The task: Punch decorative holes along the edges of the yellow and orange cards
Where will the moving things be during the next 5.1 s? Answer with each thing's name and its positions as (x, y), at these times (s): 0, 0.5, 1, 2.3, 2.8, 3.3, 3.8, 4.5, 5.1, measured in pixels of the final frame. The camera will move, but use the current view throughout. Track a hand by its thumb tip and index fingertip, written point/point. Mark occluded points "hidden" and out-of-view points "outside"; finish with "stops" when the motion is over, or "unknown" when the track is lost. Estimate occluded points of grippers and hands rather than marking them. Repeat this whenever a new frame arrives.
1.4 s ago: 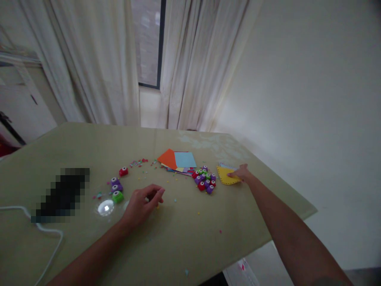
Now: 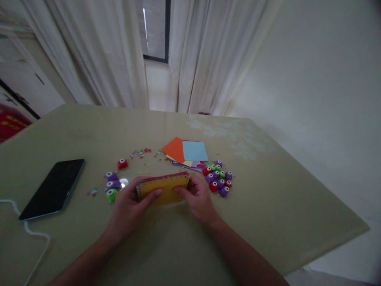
yellow punched card: (165, 191) (172, 189) (177, 188) (281, 273) (263, 245) (263, 245) (190, 193) outside outside
stack of colored punched cards: (164, 188) (164, 187) (167, 185) (278, 272) (262, 246) (262, 246) (190, 195) outside (142, 261)
left hand: (161, 188)/(157, 182) (156, 180)/(157, 184) (150, 177)/(157, 180) (182, 234)/(186, 229) (164, 274)/(179, 257) (183, 207)/(188, 192) outside (110, 207)/(127, 198) (72, 214)/(106, 197)
right hand: (174, 188)/(176, 180) (182, 178)/(182, 175) (186, 176)/(188, 171) (290, 259)/(290, 260) (268, 240)/(266, 237) (271, 242)/(265, 231) (201, 194)/(197, 183) outside/(170, 276) (138, 264)/(135, 255)

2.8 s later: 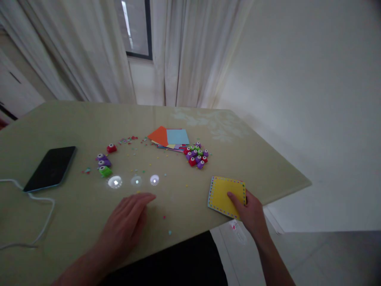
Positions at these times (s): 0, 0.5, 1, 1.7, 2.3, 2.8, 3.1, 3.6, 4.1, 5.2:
yellow punched card: (227, 196) (227, 195) (171, 166) (156, 246) (120, 230) (122, 215) (144, 172) (148, 185) hidden (126, 190)
stack of colored punched cards: (226, 197) (226, 196) (171, 166) (156, 219) (131, 206) (133, 197) (149, 162) (152, 171) (156, 236) (132, 177)
left hand: (149, 212)/(159, 201) (165, 175)/(170, 165) (158, 236)/(171, 226) (103, 168)/(116, 166) (74, 170)/(99, 164) (70, 166)/(99, 164) (76, 168)/(103, 166) (87, 168)/(109, 167) unknown
right hand: (229, 191)/(231, 192) (230, 191)/(230, 188) (180, 165)/(177, 157) (161, 219)/(154, 215) (129, 207)/(126, 203) (131, 202)/(130, 198) (151, 169)/(149, 169) (154, 174)/(152, 174) (161, 240)/(153, 235) (139, 174)/(137, 174)

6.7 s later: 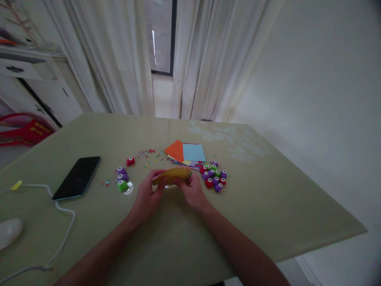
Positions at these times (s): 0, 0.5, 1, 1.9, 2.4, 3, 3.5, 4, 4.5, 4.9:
yellow punched card: (173, 176) (169, 181) (170, 181) (171, 186) (224, 154) (241, 166) stops
stack of colored punched cards: (173, 176) (169, 178) (170, 180) (171, 186) (224, 154) (241, 166) stops
orange card: (175, 151) (175, 151) (175, 151) (175, 151) (175, 151) (175, 151) (174, 149) (172, 150) (174, 183) (176, 189)
left hand: (166, 178)/(166, 173) (163, 181)/(160, 169) (164, 183)/(165, 178) (161, 177)/(165, 184) (153, 173)/(162, 177) (152, 173)/(160, 180) (136, 170)/(144, 176) (139, 170)/(145, 177) (168, 184)/(167, 187) (140, 167)/(137, 168)
right hand: (173, 180)/(175, 170) (170, 182)/(178, 166) (172, 180)/(178, 168) (181, 172)/(179, 174) (233, 150)/(234, 153) (244, 154)/(248, 153) (172, 157)/(179, 152) (176, 152)/(176, 155) (180, 172)/(182, 176) (182, 177)/(184, 182)

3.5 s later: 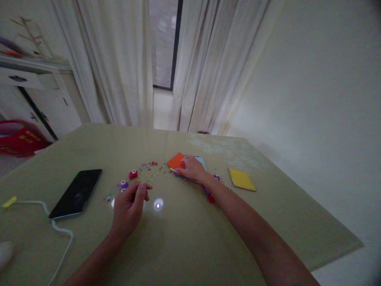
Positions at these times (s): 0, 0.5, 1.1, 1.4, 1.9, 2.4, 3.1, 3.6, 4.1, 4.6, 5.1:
orange card: (176, 161) (175, 163) (179, 197) (181, 203) (176, 215) (175, 222) (173, 219) (162, 195) stops
green craft punch: hidden hidden hidden hidden (137, 200) (150, 193) (191, 186) (191, 186) (187, 193) (185, 198) (184, 199)
left hand: (145, 185)/(150, 191) (147, 185)/(152, 192) (174, 199)/(173, 202) (146, 181)/(142, 182) (141, 197)/(135, 201) (155, 193)/(152, 191) (171, 216)/(170, 197) (166, 191)/(161, 189) (169, 192)/(163, 190) stops
right hand: (175, 170)/(181, 165) (179, 165)/(179, 168) (186, 186)/(187, 190) (187, 191)/(189, 196) (181, 203)/(187, 205) (181, 205)/(185, 190) (192, 184)/(191, 181) (192, 186)/(191, 182) (186, 193)/(183, 187) (183, 199)/(185, 193) (182, 200)/(183, 194)

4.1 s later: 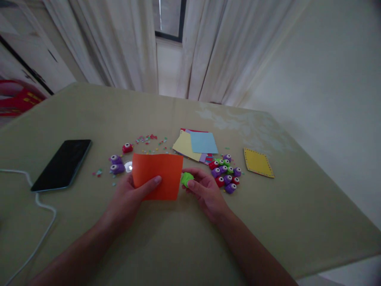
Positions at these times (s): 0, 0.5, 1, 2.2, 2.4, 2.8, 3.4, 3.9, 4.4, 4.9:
orange card: (157, 176) (157, 178) (158, 177) (160, 180) (160, 180) (162, 182) (163, 183) (161, 180) (155, 176) (156, 177)
green craft punch: (188, 180) (185, 185) (183, 186) (186, 184) stops
left hand: (164, 177)/(159, 171) (163, 176)/(160, 172) (164, 175)/(159, 172) (167, 181)/(163, 173) (169, 183)/(165, 174) (170, 187)/(166, 179) (170, 186)/(166, 185) (168, 185)/(164, 182) (164, 180)/(159, 169) (166, 180)/(161, 171)
right hand: (186, 182)/(184, 171) (181, 189)/(186, 178) (180, 190)/(183, 179) (183, 184)/(186, 177) (184, 182)/(186, 176) (185, 180)/(187, 176) (186, 179)/(189, 175) (183, 181)/(189, 177) (182, 185)/(192, 177) (182, 185)/(192, 179)

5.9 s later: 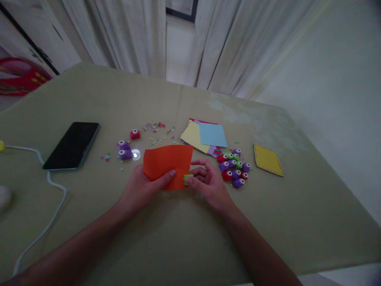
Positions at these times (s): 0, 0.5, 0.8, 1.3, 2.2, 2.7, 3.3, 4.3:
left hand: (176, 170)/(172, 163) (176, 175)/(169, 152) (176, 176)/(168, 150) (174, 176)/(167, 143) (171, 178)/(177, 169) stops
right hand: (184, 179)/(191, 165) (180, 178)/(192, 163) (180, 177)/(192, 165) (188, 177)/(190, 171) (191, 184)/(188, 177) (191, 185)/(188, 177) (192, 185)/(188, 178) (190, 180)/(192, 174)

